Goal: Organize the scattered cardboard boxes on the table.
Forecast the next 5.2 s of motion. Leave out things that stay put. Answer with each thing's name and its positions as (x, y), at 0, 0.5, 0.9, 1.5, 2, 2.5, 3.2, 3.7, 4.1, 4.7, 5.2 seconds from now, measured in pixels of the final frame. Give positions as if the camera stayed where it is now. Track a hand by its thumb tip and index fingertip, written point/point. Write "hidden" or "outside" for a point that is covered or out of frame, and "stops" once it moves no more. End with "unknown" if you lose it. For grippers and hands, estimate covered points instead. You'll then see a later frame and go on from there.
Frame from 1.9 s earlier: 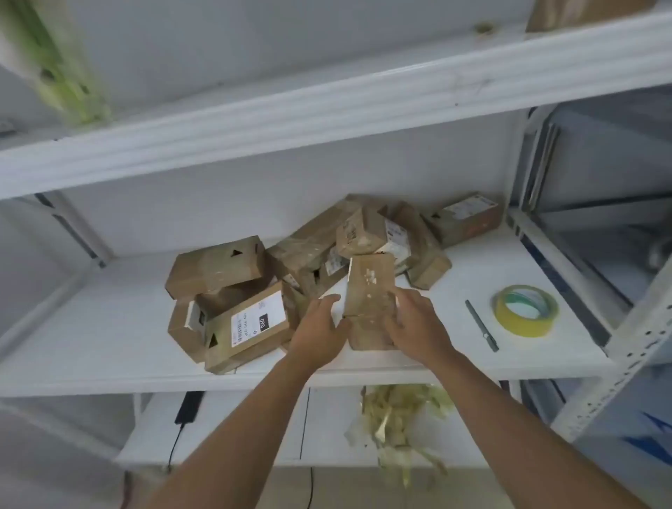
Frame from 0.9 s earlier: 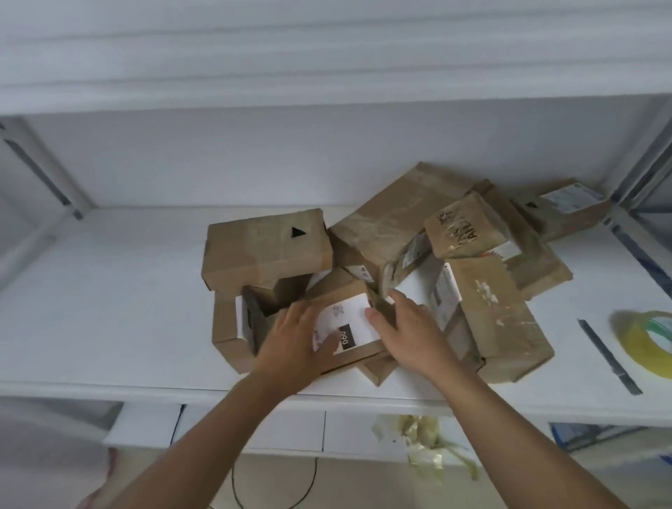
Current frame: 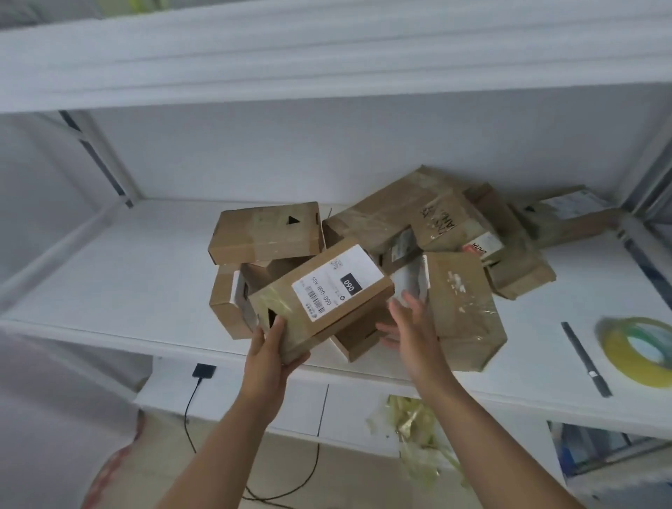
flat box with large 060 label: (320, 297) (321, 322) (262, 313) (199, 311) (197, 312) (197, 312) (201, 304) (211, 304) (215, 303) (214, 287) (204, 266)
flat box with triangle mark: (233, 300) (232, 292) (194, 278) (160, 263) (168, 265) (154, 261) (151, 246) stops
flat box with triangle mark: (266, 233) (266, 233) (266, 233) (266, 233) (276, 218) (218, 211) (216, 222) stops
flat box with small 060 label: (278, 271) (278, 271) (278, 271) (278, 271) (278, 271) (278, 271) (278, 241) (273, 232) (272, 240) (273, 215) (273, 215)
flat box with yellowish tape and triangle mark: (359, 331) (359, 331) (359, 331) (359, 331) (359, 331) (359, 331) (359, 331) (359, 331) (359, 331) (315, 299) (270, 269)
left hand: (280, 318)/(281, 308) (247, 298)/(204, 283) (168, 298)/(169, 296) (150, 311)/(147, 278) (166, 314)/(181, 283) (163, 285)/(177, 270) (195, 291)/(207, 271) (204, 293)/(202, 269) (204, 292)/(206, 269) (242, 283)/(247, 268) (241, 273)/(241, 254)
right hand: (392, 300)/(399, 288) (360, 301)/(364, 295) (298, 305)/(310, 296) (234, 281)/(255, 278) (229, 227)/(250, 208) (208, 229)/(218, 214) (267, 246)/(291, 235) (257, 231)/(276, 233) (280, 254)/(276, 261) (318, 313)/(358, 307) (274, 303)/(296, 277)

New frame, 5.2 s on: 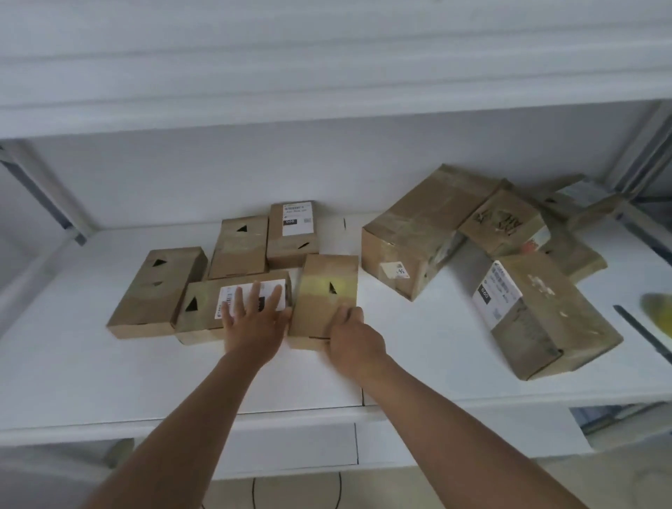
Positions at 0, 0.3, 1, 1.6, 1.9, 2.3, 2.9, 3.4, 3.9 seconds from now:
cardboard box printed HYNA: (544, 313) (544, 313) (544, 313) (544, 313) (544, 313) (542, 306) (558, 275) (547, 279) (529, 289)
large taped cardboard box: (428, 229) (428, 229) (421, 227) (373, 232) stops
small box printed INS BAHA: (506, 226) (506, 226) (515, 242) (488, 249) (465, 265) (470, 261) (461, 265) (462, 272) (468, 264)
left hand: (285, 309)/(276, 284) (298, 307)/(283, 288) (419, 250)/(390, 234) (348, 253)/(344, 266) (441, 269)/(429, 242) (487, 293)/(455, 272) (465, 332)/(474, 301) (486, 319)/(438, 281) (490, 292)/(430, 281)
right hand: (338, 339)/(353, 303) (331, 327)/(340, 292) (469, 265)/(465, 250) (466, 272)/(466, 240) (461, 291)/(443, 251) (551, 306)/(555, 272) (542, 297)/(584, 267) (539, 314)/(558, 266) (544, 307)/(582, 280)

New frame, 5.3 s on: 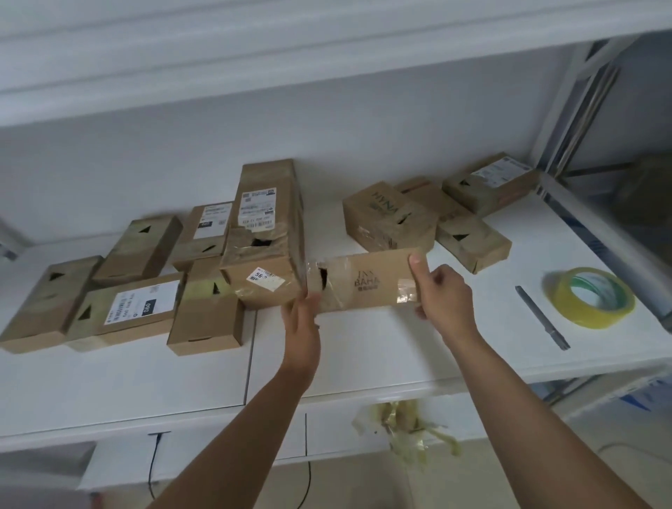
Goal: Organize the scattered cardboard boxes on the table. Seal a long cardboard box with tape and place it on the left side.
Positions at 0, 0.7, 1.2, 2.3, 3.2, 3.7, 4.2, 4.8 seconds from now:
small box printed INS BAHA: (365, 280) (343, 251) (319, 230) (335, 236) stops
long narrow box with red stripe: (457, 224) (457, 224) (457, 224) (438, 219) (436, 218) (435, 251) (438, 257) (487, 286)
yellow tape roll: (593, 297) (593, 297) (593, 297) (593, 297) (593, 297) (598, 289) (595, 293) (519, 276)
left hand: (305, 292)/(314, 283) (335, 279)/(330, 261) (358, 272)/(344, 228) (458, 295)/(453, 262) (451, 278)/(442, 244) (464, 304)/(439, 287) (469, 313)/(445, 279) (490, 283)/(467, 264)
right hand: (418, 253)/(424, 284) (337, 278)/(374, 279) (406, 249)/(404, 244) (471, 229)/(477, 201) (490, 255)/(493, 235) (565, 296)/(574, 300) (573, 313)/(570, 307) (529, 311)/(514, 289)

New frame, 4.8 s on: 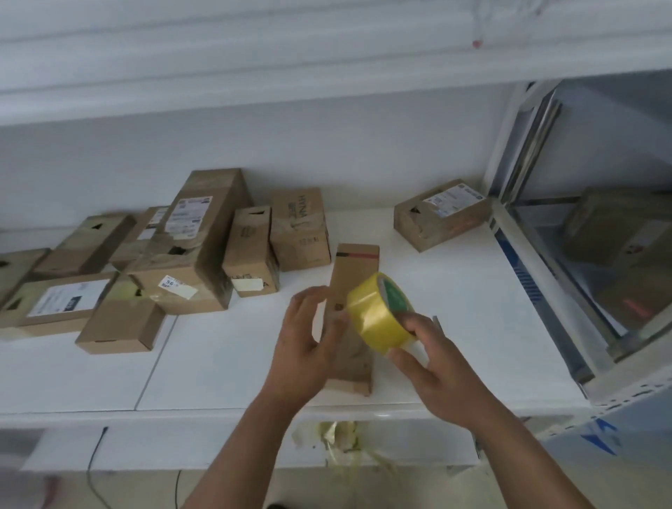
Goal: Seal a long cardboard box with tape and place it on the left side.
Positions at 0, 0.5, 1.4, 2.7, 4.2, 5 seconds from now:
yellow tape roll: (380, 312) (351, 331) (357, 313) (409, 342) stops
left hand: (343, 316)/(341, 293) (316, 304)/(327, 305) (308, 299)/(316, 305) (309, 314)/(315, 321) (314, 341)/(320, 344) (343, 349)/(338, 337)
right hand: (389, 348)/(383, 324) (364, 359)/(364, 350) (343, 339)/(372, 269) (390, 334)/(381, 317) (386, 342)/(378, 330) (386, 339)/(381, 331)

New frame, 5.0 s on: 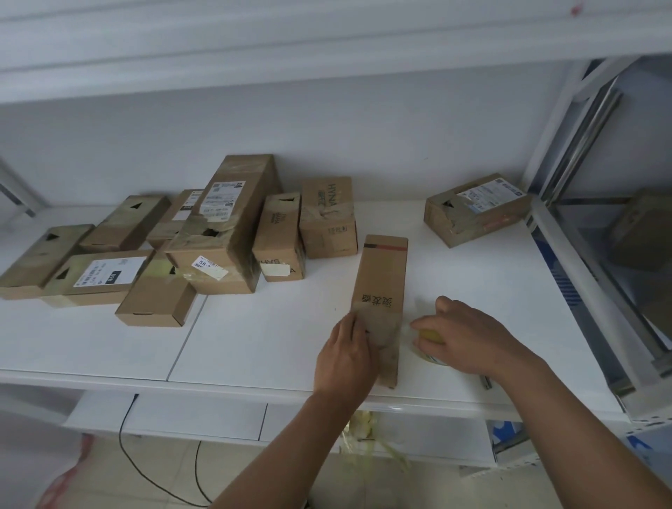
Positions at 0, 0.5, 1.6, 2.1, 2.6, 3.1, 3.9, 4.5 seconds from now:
left hand: (367, 339)/(362, 328) (358, 323)/(354, 308) (381, 318)/(366, 290) (402, 320)/(365, 290) (409, 317)/(381, 288) (410, 296)/(385, 270) (412, 294)/(388, 268) (370, 318)/(371, 312)
right hand: (412, 333)/(407, 325) (414, 328)/(409, 322) (417, 330)/(404, 318) (419, 328)/(406, 318) (418, 332)/(422, 289) (421, 328)/(422, 287) stops

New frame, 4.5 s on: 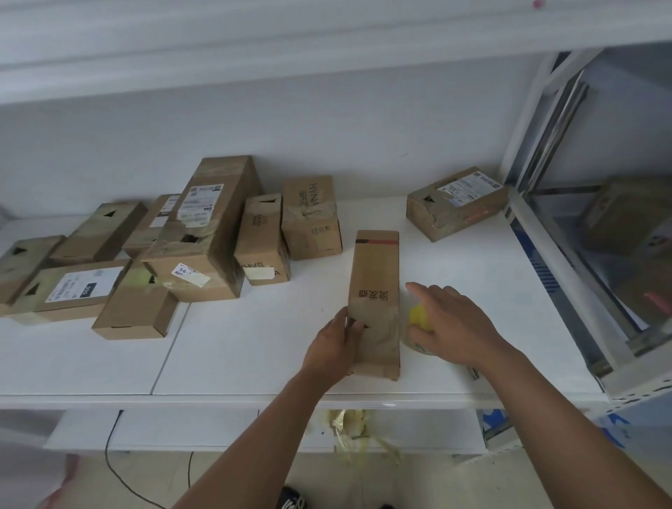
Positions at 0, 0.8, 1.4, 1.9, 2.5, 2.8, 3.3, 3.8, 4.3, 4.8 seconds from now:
long narrow box with red stripe: (374, 303) (365, 299) (361, 300) (363, 289) (362, 290) (363, 290) (361, 291) (359, 291) (382, 300) (370, 306)
yellow tape roll: (425, 326) (419, 323) (408, 313) (376, 301) (393, 306) (398, 307) (404, 319) (403, 323) (386, 315) (357, 318)
left hand: (357, 317)/(358, 310) (336, 318)/(342, 289) (347, 322)/(346, 301) (388, 360)/(364, 310) (375, 354)/(348, 299) (378, 351)/(348, 308) (374, 360)/(359, 301) (379, 371)/(367, 298) (390, 369)/(361, 305) (365, 360)/(331, 284)
right hand: (408, 320)/(408, 279) (402, 337)/(422, 274) (407, 311)/(434, 272) (375, 315)/(390, 301) (406, 319)/(408, 300) (408, 321)/(413, 305) (390, 336)/(404, 318) (391, 335)/(406, 319) (385, 328)/(401, 309) (367, 329)/(378, 307)

